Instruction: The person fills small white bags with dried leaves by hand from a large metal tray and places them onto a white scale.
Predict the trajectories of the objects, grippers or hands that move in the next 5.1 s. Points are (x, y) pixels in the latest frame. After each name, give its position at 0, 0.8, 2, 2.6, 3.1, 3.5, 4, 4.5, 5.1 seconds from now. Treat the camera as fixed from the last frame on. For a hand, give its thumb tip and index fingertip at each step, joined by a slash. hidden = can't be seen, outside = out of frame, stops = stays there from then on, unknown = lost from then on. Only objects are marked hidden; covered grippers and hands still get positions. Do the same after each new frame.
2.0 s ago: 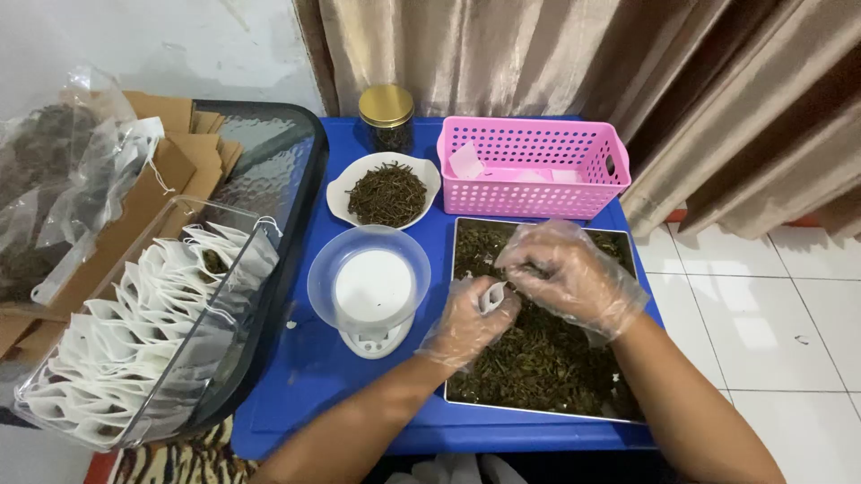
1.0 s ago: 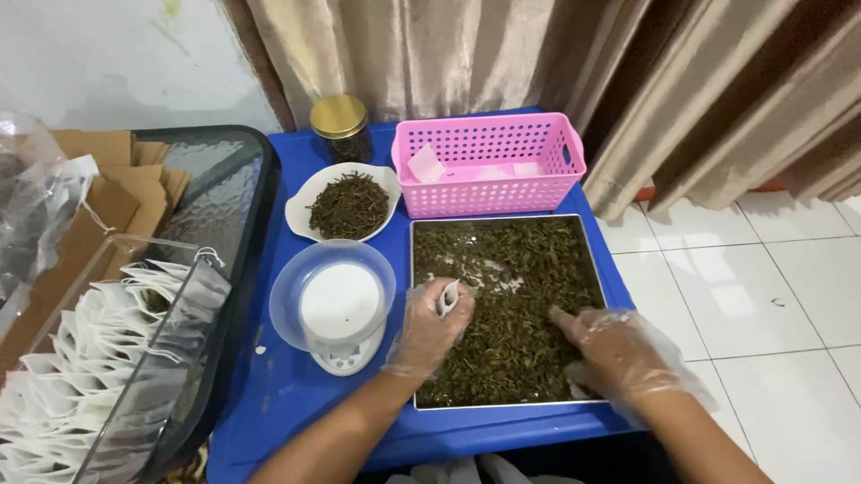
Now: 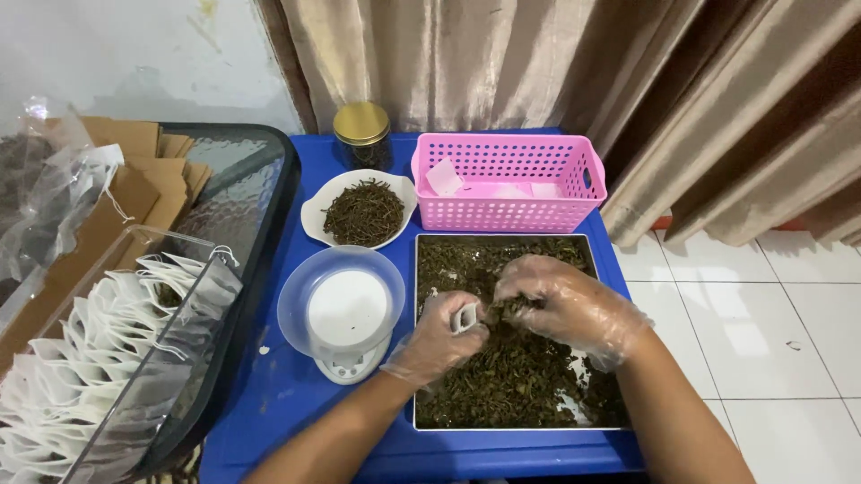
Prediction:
small white tea bag: (464, 319) (485, 291) (497, 302) (499, 289) (495, 289) (494, 290) (509, 264) (502, 266) (500, 271)
left hand: (485, 334)/(483, 321) (509, 300)/(502, 301) (509, 311)/(497, 285) (505, 291)/(502, 290) (510, 295)/(503, 278) (510, 290)/(506, 277) (515, 288)/(507, 237) (513, 278)/(509, 268) (503, 279)/(507, 268)
right hand: (509, 313)/(501, 300) (525, 286)/(504, 260) (530, 274)/(519, 270) (519, 281)/(518, 266) (516, 285)/(507, 278) (518, 287)/(518, 290) (526, 271)/(528, 274) (525, 260)/(525, 252) (515, 273)/(505, 268)

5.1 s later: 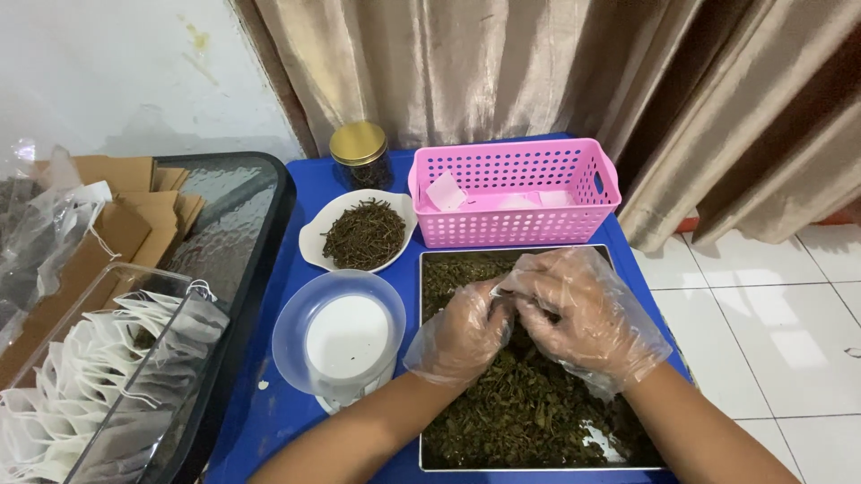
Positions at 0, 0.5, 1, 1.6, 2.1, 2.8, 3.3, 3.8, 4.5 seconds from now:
small white tea bag: (503, 290) (508, 288) (511, 289) (512, 286) (506, 285) (511, 282) (424, 317) (356, 325) (356, 325)
left hand: (507, 300)/(511, 287) (506, 297)/(512, 286) (505, 299)/(508, 287) (511, 297)/(513, 282) (514, 294)/(518, 273) (503, 323)/(494, 263) (475, 315)/(486, 308) (481, 316)/(493, 298) (505, 379)/(502, 351)
right hand: (514, 294)/(502, 290) (526, 282)/(529, 296) (528, 276)/(518, 274) (533, 276)/(521, 275) (509, 289)/(501, 277) (513, 282)/(511, 279) (421, 336)/(409, 315) (423, 280)/(413, 263) (446, 195)/(444, 189)

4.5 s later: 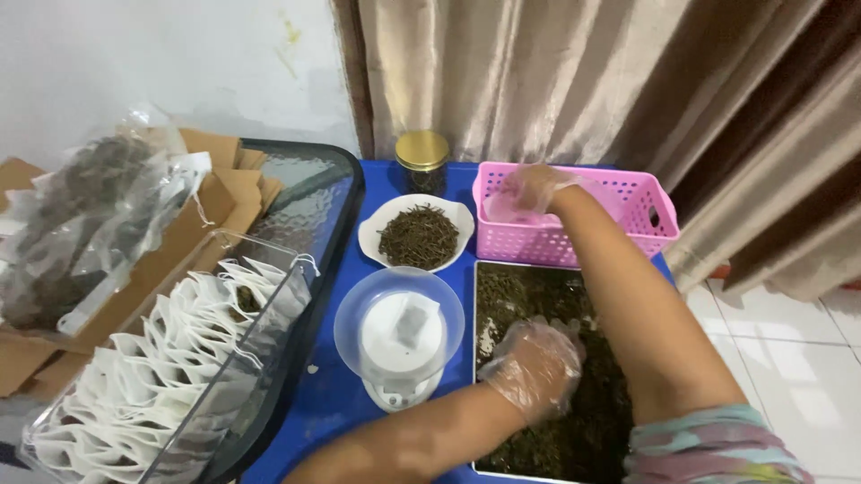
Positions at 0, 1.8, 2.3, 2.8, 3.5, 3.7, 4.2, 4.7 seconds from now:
small white tea bag: (503, 204) (593, 322) (586, 315) (598, 297) (594, 310) stops
left hand: (562, 392)/(561, 365) (594, 337)/(589, 316) (599, 326)/(591, 306) (615, 327)/(618, 310) (610, 317)/(603, 326) (602, 317)/(601, 327) (607, 324)/(605, 335) (609, 321)/(604, 337)
right hand: (512, 209)/(508, 203) (601, 360)/(601, 355) (588, 326)/(582, 331) (595, 328)/(602, 330) (616, 318)/(611, 315) (611, 320)/(616, 317) (606, 328)/(608, 331) (610, 325)/(606, 329)

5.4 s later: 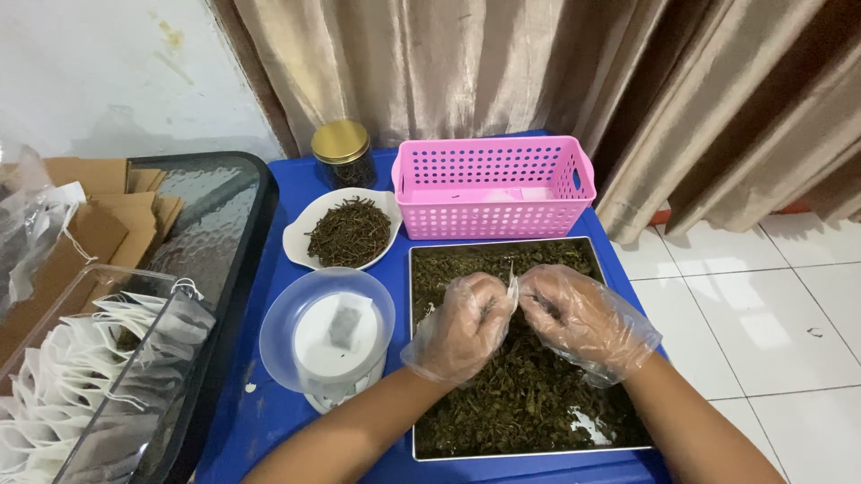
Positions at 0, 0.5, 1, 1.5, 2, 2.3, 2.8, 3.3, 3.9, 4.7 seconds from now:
small white tea bag: (511, 289) (507, 285) (507, 306) (511, 308) (512, 310) (510, 319) (509, 314) (511, 315) (508, 309) (496, 299)
left hand: (510, 292)/(504, 310) (500, 300)/(499, 311) (506, 289)/(501, 303) (505, 290)/(499, 305) (514, 302)/(507, 302) (521, 337)/(514, 297) (504, 326)/(502, 316) (510, 327)/(506, 311) (504, 324)/(504, 307) (502, 307)/(496, 307)
right hand: (523, 298)/(522, 304) (525, 296)/(522, 299) (520, 301)/(511, 290) (515, 317)/(516, 316) (526, 312)/(505, 305) (522, 324)/(522, 322) (532, 317)/(514, 322) (524, 314)/(510, 326) (530, 309)/(516, 318) (523, 380)/(495, 313)

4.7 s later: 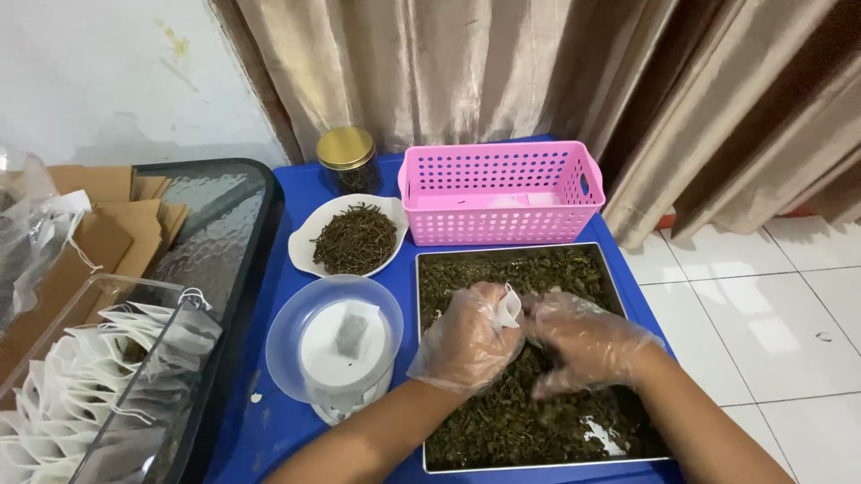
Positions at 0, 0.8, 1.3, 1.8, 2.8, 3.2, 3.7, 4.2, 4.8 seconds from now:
small white tea bag: (507, 308) (507, 312) (508, 314) (504, 316) (511, 320) (509, 318) (530, 295) (526, 321) (510, 321)
left hand: (514, 316)/(508, 316) (519, 309)/(508, 318) (521, 312)/(511, 315) (519, 327)/(511, 307) (523, 328)/(512, 315) (522, 326)/(520, 310) (514, 320)/(512, 273) (505, 342)/(519, 270) (521, 332)/(522, 326)
right hand: (535, 390)/(505, 322) (539, 306)/(537, 274) (551, 315)/(543, 287) (544, 315)/(530, 283) (536, 304)/(531, 294) (540, 313)/(522, 312) (537, 298)/(535, 296) (523, 321)/(526, 330) (530, 313)/(519, 304)

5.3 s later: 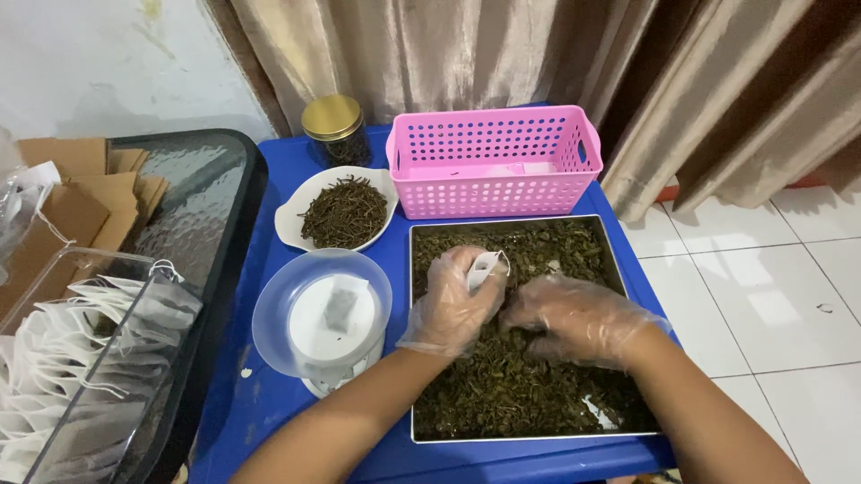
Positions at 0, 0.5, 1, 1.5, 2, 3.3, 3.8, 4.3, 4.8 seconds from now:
small white tea bag: (483, 270) (499, 288) (499, 293) (501, 294) (504, 298) (501, 282) (501, 288) (501, 281) (488, 269)
left hand: (497, 273)/(498, 269) (511, 292)/(505, 291) (517, 296)/(501, 289) (521, 297)/(497, 307) (518, 302)/(507, 307) (514, 300)/(510, 273) (513, 299)/(520, 282) (504, 295)/(514, 273) (482, 276)/(493, 261)
right hand: (525, 356)/(504, 324) (535, 273)/(528, 263) (540, 281)/(523, 253) (534, 280)/(523, 269) (522, 286)/(500, 279) (526, 276)/(515, 265) (511, 290)/(506, 291) (523, 283)/(519, 274) (517, 354)/(507, 326)

